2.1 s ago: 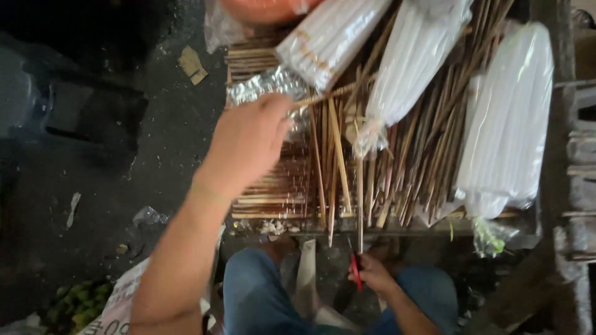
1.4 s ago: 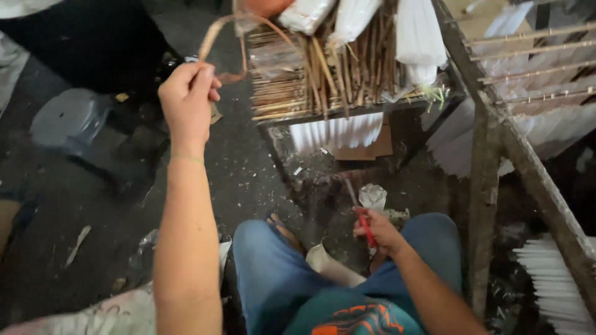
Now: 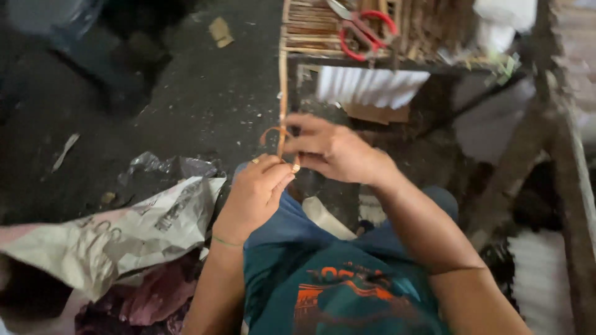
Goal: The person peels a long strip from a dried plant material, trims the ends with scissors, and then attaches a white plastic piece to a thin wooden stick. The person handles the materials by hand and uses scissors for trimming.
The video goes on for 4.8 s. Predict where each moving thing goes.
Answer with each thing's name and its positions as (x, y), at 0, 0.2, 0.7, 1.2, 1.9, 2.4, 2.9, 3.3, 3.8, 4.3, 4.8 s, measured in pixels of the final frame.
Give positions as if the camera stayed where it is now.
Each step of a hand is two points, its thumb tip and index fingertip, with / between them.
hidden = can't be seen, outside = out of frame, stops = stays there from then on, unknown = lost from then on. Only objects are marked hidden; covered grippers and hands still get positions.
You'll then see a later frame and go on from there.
long orange strip: (282, 149) (301, 142) (347, 133) (365, 148) (365, 139) (369, 143) (366, 140) (341, 157) (349, 166) (401, 144) (344, 162)
left hand: (293, 175)/(294, 178) (299, 168)/(297, 168) (342, 165)/(341, 136) (376, 160)/(384, 166) (357, 140)/(364, 150) (364, 152)/(368, 153) (350, 150)/(354, 156) (352, 160)/(355, 167) (374, 169)/(364, 182) (358, 172)/(360, 179) (349, 174)/(342, 181)
right hand: (289, 159)/(275, 151) (336, 145)/(337, 141) (396, 141)/(392, 160) (418, 122)/(410, 137) (402, 123)/(396, 132) (403, 128)/(398, 130) (398, 132)/(404, 112) (362, 158)/(357, 155) (367, 173)/(364, 169) (497, 116)/(495, 118) (364, 167)/(366, 159)

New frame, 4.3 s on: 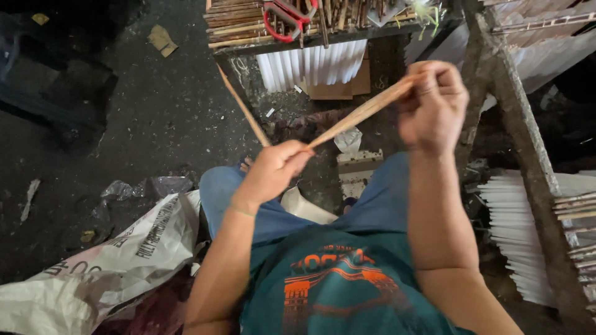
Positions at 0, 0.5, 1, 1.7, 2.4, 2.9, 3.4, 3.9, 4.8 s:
long orange strip: (356, 117) (309, 146) (301, 144) (304, 125) (337, 135) (274, 151) (286, 140) (283, 142) (285, 153)
left hand: (308, 157)/(313, 163) (302, 160)/(297, 168) (280, 146)/(279, 152) (308, 127)/(316, 124) (295, 159)/(301, 155) (270, 161)/(262, 175) (276, 144)/(277, 142) (279, 137)/(286, 138) (221, 173)/(222, 170)
right hand: (424, 70)/(422, 73) (310, 150)/(311, 143) (325, 142)/(321, 141) (307, 135)/(305, 142) (421, 92)/(406, 97) (287, 163)/(278, 144) (286, 139)/(280, 146) (274, 150)/(278, 162) (370, 134)/(356, 135)

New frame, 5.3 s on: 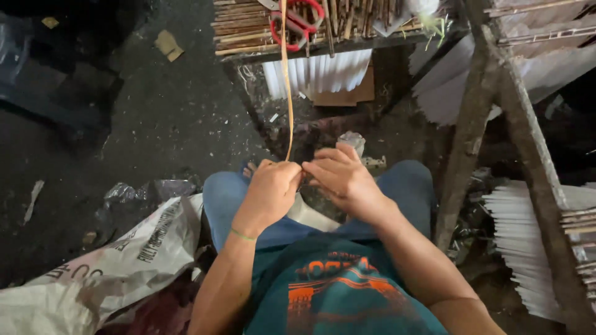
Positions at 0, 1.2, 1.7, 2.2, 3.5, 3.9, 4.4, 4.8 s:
long orange strip: (301, 169) (313, 149) (315, 154) (312, 163) (316, 151) (321, 160) (310, 151) (331, 148)
left hand: (298, 174)/(293, 188) (320, 153)/(320, 146) (322, 160)/(329, 153) (310, 164)/(313, 173) (296, 167)/(288, 169) (321, 155)/(323, 147) (321, 157)/(330, 161) (293, 164)/(294, 176)
right hand: (308, 181)/(306, 169) (313, 155)/(310, 149) (317, 158)/(322, 148) (319, 167)/(325, 139) (339, 152)/(335, 144) (309, 156)/(306, 163) (323, 157)/(314, 153) (388, 143)/(376, 133)

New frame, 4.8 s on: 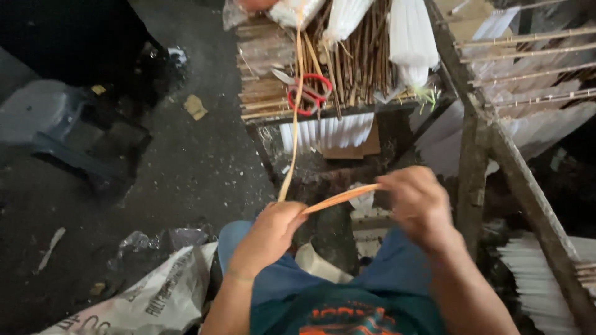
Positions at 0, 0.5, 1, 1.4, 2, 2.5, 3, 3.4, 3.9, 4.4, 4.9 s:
long orange strip: (341, 197) (314, 217) (329, 196) (329, 200) (331, 204) (331, 204) (328, 203) (337, 201) (360, 195) (322, 210) (342, 211)
left hand: (306, 212)/(307, 224) (306, 231)/(308, 238) (305, 216)/(303, 219) (315, 191)/(321, 192) (326, 190)/(331, 188) (320, 189)/(328, 185) (330, 195)/(332, 191) (340, 206)/(345, 205) (313, 214)/(317, 214) (317, 222)/(315, 231) (324, 201)/(329, 198)
right hand: (391, 193)/(380, 184) (333, 230)/(324, 216) (355, 196)/(351, 195) (329, 191)/(323, 192) (325, 194)/(321, 201) (329, 196)/(326, 205) (323, 200)/(319, 206) (330, 209)/(321, 198) (411, 175)/(407, 175) (329, 223)/(324, 206) (343, 199)/(337, 203)

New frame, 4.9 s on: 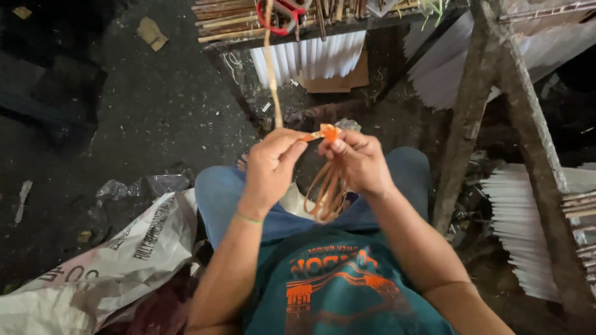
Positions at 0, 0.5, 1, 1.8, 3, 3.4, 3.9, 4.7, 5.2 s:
red-handled scissors: (280, 10) (280, 10) (280, 10) (280, 10) (280, 10) (280, 10) (280, 10) (280, 10) outside
long orange strip: (328, 154) (329, 156) (306, 169) (304, 153) (322, 141) (317, 144) (285, 142) (287, 157) (232, 164)
left hand: (307, 143)/(312, 140) (325, 143)/(327, 141) (324, 161)/(323, 164) (295, 161)/(295, 170) (324, 142)/(323, 146) (326, 154)/(314, 127) (304, 133)/(313, 135) (298, 155)/(298, 164) (234, 151)/(235, 170)
right hand: (329, 139)/(322, 145) (309, 145)/(308, 155) (329, 156)/(323, 151) (309, 167)/(306, 149) (338, 141)/(348, 123) (335, 147)/(330, 142) (314, 184)/(318, 178) (283, 136)/(283, 115) (284, 17)/(287, 6)

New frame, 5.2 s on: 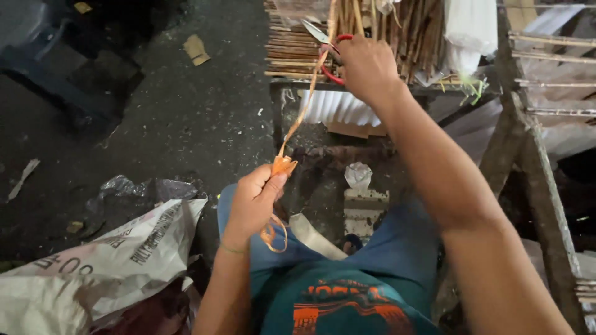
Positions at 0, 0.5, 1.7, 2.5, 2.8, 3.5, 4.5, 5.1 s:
red-handled scissors: (333, 52) (369, 151) (335, 215) (351, 224) (346, 219) (344, 221) (347, 219) (349, 236)
long orange strip: (277, 186) (256, 198) (277, 215) (289, 207) (293, 209) (296, 210) (293, 205) (291, 202)
left hand: (282, 174)/(278, 192) (262, 179)/(272, 175) (286, 200)/(295, 193) (297, 199)/(303, 209) (302, 198)/(300, 220) (308, 201)/(310, 210) (294, 192)/(303, 200) (287, 184)/(297, 184)
right hand: (344, 68)/(348, 60) (372, 176)/(370, 138) (319, 240)/(312, 197) (362, 229)/(320, 239) (343, 224)/(320, 226) (338, 221)/(320, 240) (341, 227)/(321, 226) (364, 247)/(310, 244)

